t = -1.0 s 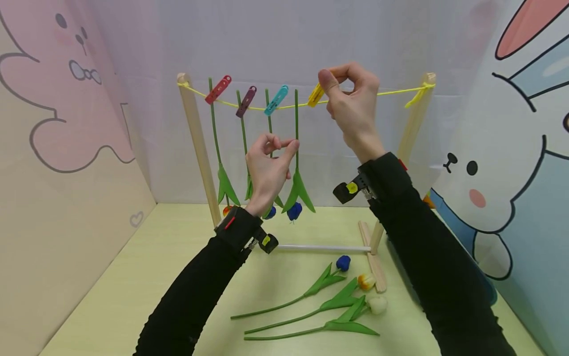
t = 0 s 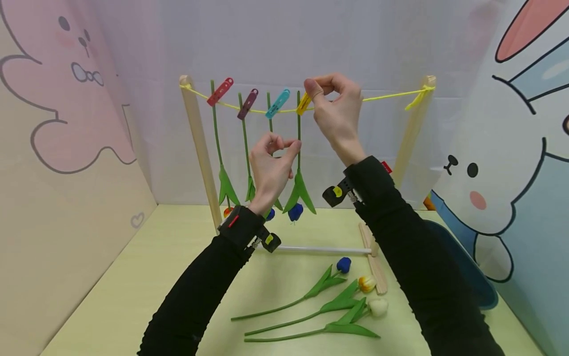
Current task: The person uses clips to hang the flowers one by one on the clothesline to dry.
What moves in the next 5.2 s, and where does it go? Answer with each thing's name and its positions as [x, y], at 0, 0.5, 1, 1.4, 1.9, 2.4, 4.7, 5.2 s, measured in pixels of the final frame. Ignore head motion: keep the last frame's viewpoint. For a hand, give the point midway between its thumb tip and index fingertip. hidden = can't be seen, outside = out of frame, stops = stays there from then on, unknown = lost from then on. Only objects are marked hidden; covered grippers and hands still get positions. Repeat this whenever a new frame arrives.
left hand: [291, 147] [292, 148] [292, 150] [290, 164] [300, 235] [302, 280] [296, 297] [297, 297]
right hand: [305, 84] [304, 89] [304, 90] [323, 100] [363, 179] [391, 226] unknown

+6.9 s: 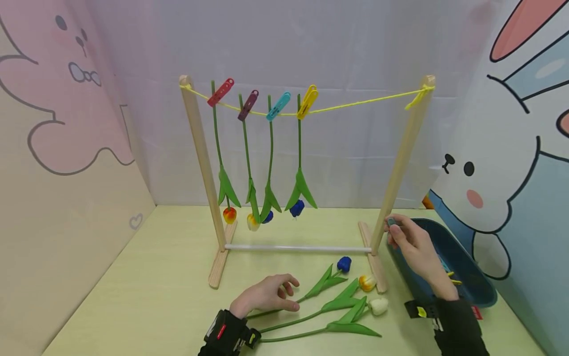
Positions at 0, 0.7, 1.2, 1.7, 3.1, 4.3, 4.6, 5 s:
blue tulip: [299, 301] [299, 301] [299, 303] [298, 297] [291, 275] [292, 251] [282, 250] [274, 241]
light blue clip: [391, 223] [374, 226] [378, 217] [382, 223] [392, 224] stops
left hand: [298, 299] [296, 308] [293, 310] [293, 302] [284, 281] [281, 254] [280, 248] [273, 239]
right hand: [386, 224] [371, 218] [374, 219] [382, 217] [390, 213] stops

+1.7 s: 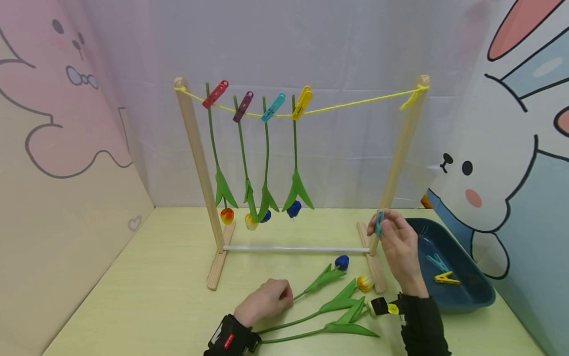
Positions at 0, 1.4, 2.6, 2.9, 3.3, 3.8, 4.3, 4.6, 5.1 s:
blue tulip: [296, 298] [288, 275] [289, 252] [279, 251] [271, 242] [262, 237] [254, 233] [248, 230] [259, 227]
left hand: [291, 303] [282, 282] [278, 255] [277, 249] [269, 240] [263, 239] [250, 238] [248, 232] [265, 231]

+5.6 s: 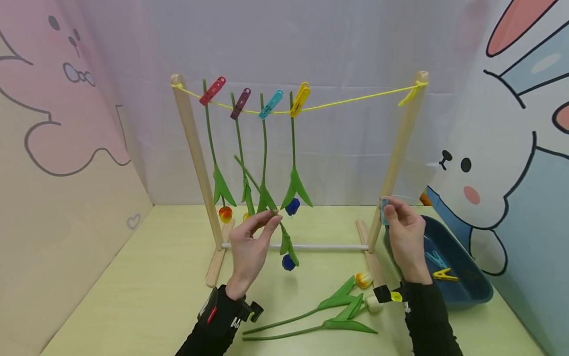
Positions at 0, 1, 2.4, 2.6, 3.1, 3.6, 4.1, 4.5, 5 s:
blue tulip: [272, 209] [303, 194] [322, 166] [325, 163] [328, 157] [330, 157] [330, 152] stops
light blue clip: [384, 212] [377, 179] [362, 119] [359, 113] [351, 96] [342, 91] [341, 90] [336, 91] [330, 99]
left hand: [279, 220] [307, 206] [326, 172] [328, 168] [331, 161] [333, 158] [333, 154] stops
right hand: [382, 203] [379, 173] [364, 110] [363, 101] [358, 80] [353, 72] [351, 70] [344, 71] [335, 81]

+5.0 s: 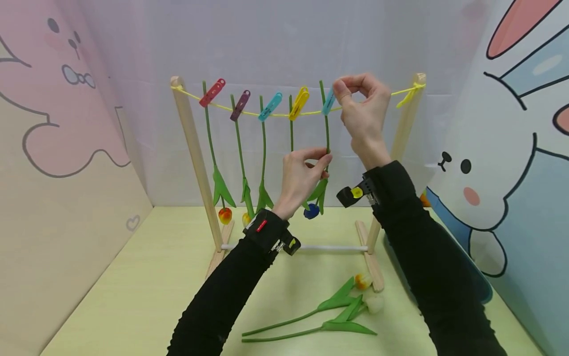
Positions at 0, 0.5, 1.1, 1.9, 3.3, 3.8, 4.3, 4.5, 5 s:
teal clip: hidden hidden hidden [430, 259] hidden hidden [429, 246] [425, 233] [395, 220]
left hand: [331, 155] [330, 156] [310, 224] [291, 305] stops
right hand: [335, 83] [333, 85] [376, 153] [421, 234] unknown

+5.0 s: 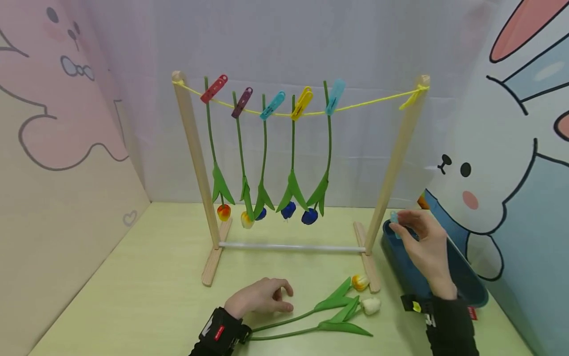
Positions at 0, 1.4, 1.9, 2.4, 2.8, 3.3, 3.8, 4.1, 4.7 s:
teal clip: [395, 222] [405, 234] [402, 232] [404, 227] [406, 230] stops
yellow-orange tulip: [309, 313] [308, 309] [303, 297] [301, 276] [299, 260] [296, 245] [298, 236] [294, 235] [279, 231]
left hand: [291, 305] [285, 316] [282, 301] [285, 288] [282, 272] [282, 258] [279, 252] [274, 248] [255, 233]
right hand: [393, 220] [400, 217] [404, 212] [401, 214] [403, 214] stops

